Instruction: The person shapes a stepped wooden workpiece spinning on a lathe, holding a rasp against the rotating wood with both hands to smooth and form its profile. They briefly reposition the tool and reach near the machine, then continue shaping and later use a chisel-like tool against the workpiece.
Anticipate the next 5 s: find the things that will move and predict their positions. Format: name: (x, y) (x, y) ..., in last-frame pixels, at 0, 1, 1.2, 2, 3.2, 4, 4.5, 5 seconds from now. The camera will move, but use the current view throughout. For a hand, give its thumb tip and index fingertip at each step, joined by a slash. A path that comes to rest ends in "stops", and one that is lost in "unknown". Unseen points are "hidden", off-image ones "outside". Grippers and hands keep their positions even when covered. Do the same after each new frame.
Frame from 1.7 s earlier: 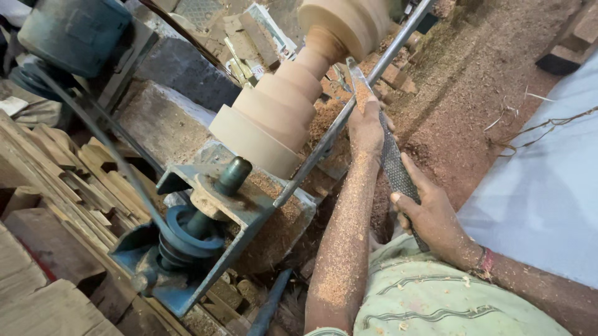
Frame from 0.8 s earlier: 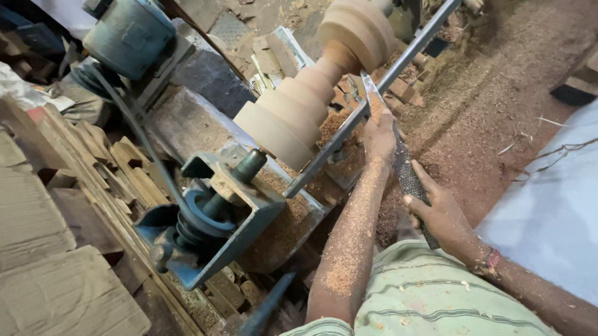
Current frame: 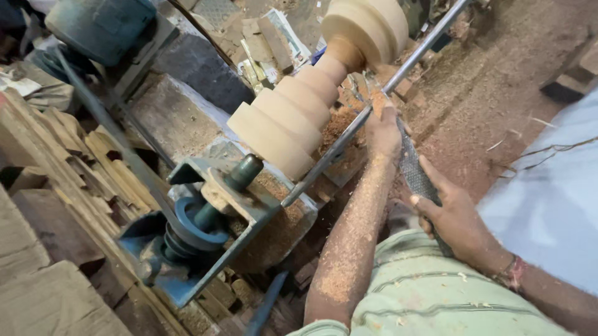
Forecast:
metal rasp with a pointed ground tip: (407, 161) (414, 170) (414, 171) (436, 177) (435, 158) (445, 122) (451, 114) (437, 127)
left hand: (388, 102)/(396, 112) (397, 108)/(400, 110) (399, 116)/(406, 122) (418, 125)/(424, 133) (409, 105)/(414, 110) (417, 83)/(420, 86) (418, 80)/(416, 79) (410, 81)/(410, 84)
right hand: (407, 199)/(418, 157) (418, 205)/(430, 162) (419, 211)/(428, 170) (451, 222)/(455, 177) (449, 197)/(450, 156) (479, 168)/(473, 130) (495, 156)/(481, 116) (461, 174)/(460, 134)

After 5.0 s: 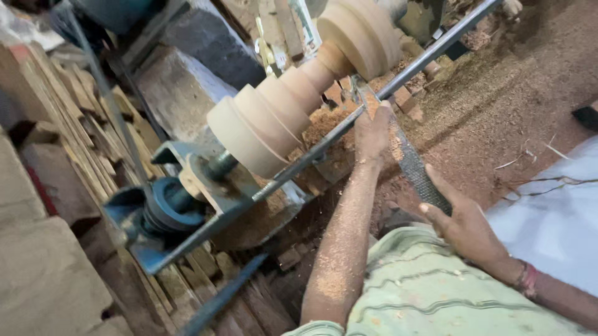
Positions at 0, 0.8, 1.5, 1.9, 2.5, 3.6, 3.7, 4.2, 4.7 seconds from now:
metal rasp with a pointed ground tip: (407, 157) (421, 143) (407, 151) (416, 142) (375, 181) (365, 181) (364, 180) (363, 180) (356, 193)
left hand: (387, 105)/(389, 107) (389, 103)/(381, 93) (385, 107)/(385, 102) (386, 103)/(383, 95) (363, 132)/(376, 140) (363, 135)/(372, 147) (361, 134)/(370, 145) (360, 138)/(368, 150) (359, 150)/(365, 162)
right hand: (420, 209)/(429, 167) (459, 194)/(453, 147) (434, 212)/(439, 169) (455, 195)/(449, 148) (375, 226)/(377, 192) (359, 226)/(362, 194) (357, 225)/(362, 194) (364, 232)/(353, 224) (346, 243)/(340, 226)

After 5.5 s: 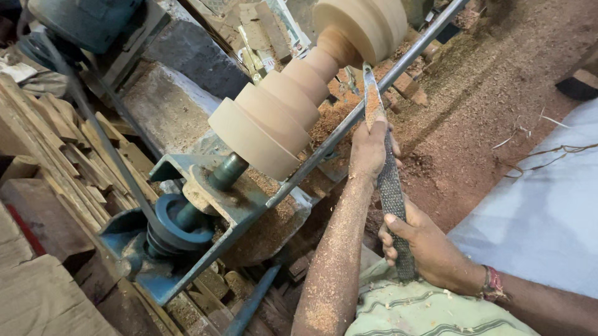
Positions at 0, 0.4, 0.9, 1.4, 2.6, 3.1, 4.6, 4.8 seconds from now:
metal rasp with a pointed ground tip: (387, 172) (387, 171) (386, 171) (385, 168) (384, 164) (384, 165) (470, 167) (477, 164)
left hand: (380, 119)/(388, 130) (378, 116)/(389, 128) (377, 115)/(387, 126) (376, 114)/(386, 126) (373, 110)/(382, 121) (372, 106)/(381, 118) (436, 171)/(438, 173) (398, 204)/(396, 206)
right hand: (386, 217)/(380, 209) (386, 214)/(379, 201) (387, 210)/(385, 189) (386, 205)/(387, 181) (385, 201)/(383, 179) (384, 199)/(380, 190) (522, 206)/(529, 211) (520, 207)/(525, 210)

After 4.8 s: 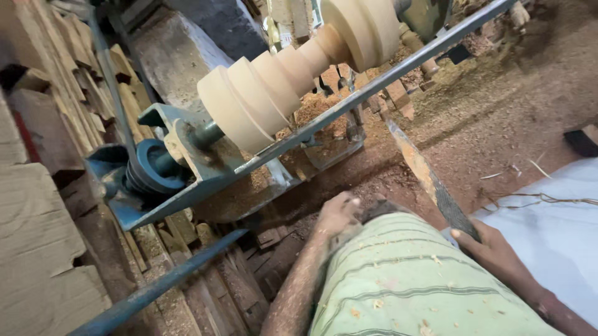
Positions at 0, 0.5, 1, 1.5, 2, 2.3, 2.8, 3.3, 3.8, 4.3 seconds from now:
metal rasp with a pointed ground tip: (433, 187) (382, 110) (358, 93) (367, 105) stops
flat chisel with a wooden handle: (413, 45) (413, 45) (413, 45) (413, 45) (416, 47) (420, 43) (432, 163) (381, 136) (378, 135) (372, 119)
left hand: (356, 204)/(355, 206) (287, 250)/(288, 255) (287, 255)/(291, 260) (294, 234)/(296, 238) (309, 249)/(313, 257) (307, 249)/(312, 254) (366, 182)/(363, 182) (378, 128)/(392, 130) (395, 130)/(381, 141) (377, 109)/(377, 115)
right hand: (454, 234)/(460, 238) (378, 122)/(380, 128) (354, 110)/(360, 102) (386, 129)/(377, 112) (405, 70)/(412, 53) (435, 43)/(419, 34) (439, 215)/(448, 192) (396, 179)/(386, 157) (387, 182)/(389, 162) (381, 170)/(392, 127)

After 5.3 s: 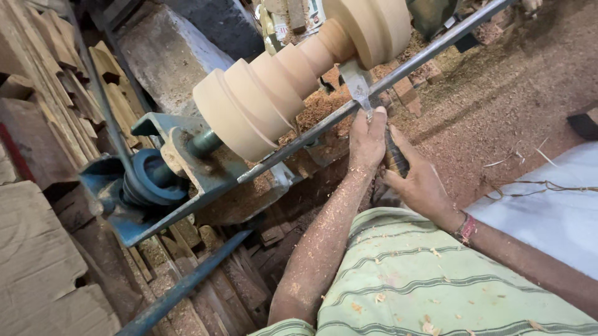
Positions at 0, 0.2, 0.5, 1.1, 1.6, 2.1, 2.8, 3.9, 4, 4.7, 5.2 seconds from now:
metal rasp with a pointed ground tip: (373, 103) (373, 103) (373, 103) (373, 103) (373, 103) (373, 103) (374, 93) (422, 148) (434, 170) (414, 193) (390, 181)
flat chisel with a wooden handle: (377, 119) (382, 115) (393, 111) (380, 114) (399, 137) (431, 44) (422, 37) (422, 37) (422, 37) (422, 37) hidden
left hand: (380, 108)/(382, 111) (388, 105)/(387, 111) (396, 100)/(390, 104) (385, 110)/(383, 112) (396, 139)/(394, 138) (329, 222)/(329, 226) (320, 223)/(321, 227) (353, 198)/(352, 199) (372, 184)/(371, 186) (357, 140)/(391, 158) (379, 122)/(385, 124)
right hand: (386, 173)/(394, 126) (392, 170)/(401, 124) (413, 165)/(410, 116) (388, 170)/(397, 123) (416, 194)/(425, 153) (427, 68)/(436, 57) (378, 115)/(387, 112) (455, 190)/(446, 184) (472, 211)/(462, 202) (449, 234)/(450, 221) (392, 219)/(406, 174)

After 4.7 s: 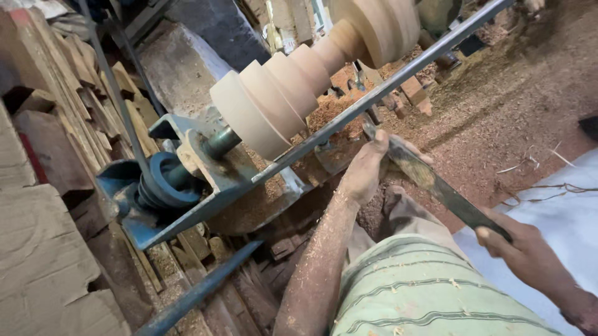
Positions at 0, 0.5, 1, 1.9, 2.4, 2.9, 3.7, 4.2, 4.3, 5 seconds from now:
metal rasp with a pointed ground tip: (435, 187) (409, 176) (372, 175) (362, 176) (376, 178) (367, 180) (365, 176) stops
left hand: (376, 131)/(410, 150) (394, 117)/(401, 121) (377, 115)/(384, 125) (368, 114)/(379, 128) (381, 130)/(388, 138) (376, 130)/(381, 141) (373, 130)/(379, 141) stops
right hand: (473, 232)/(473, 220) (413, 216)/(424, 170) (360, 210)/(384, 167) (348, 206)/(372, 163) (365, 212)/(388, 173) (355, 211)/(383, 172) (351, 208)/(378, 174) stops

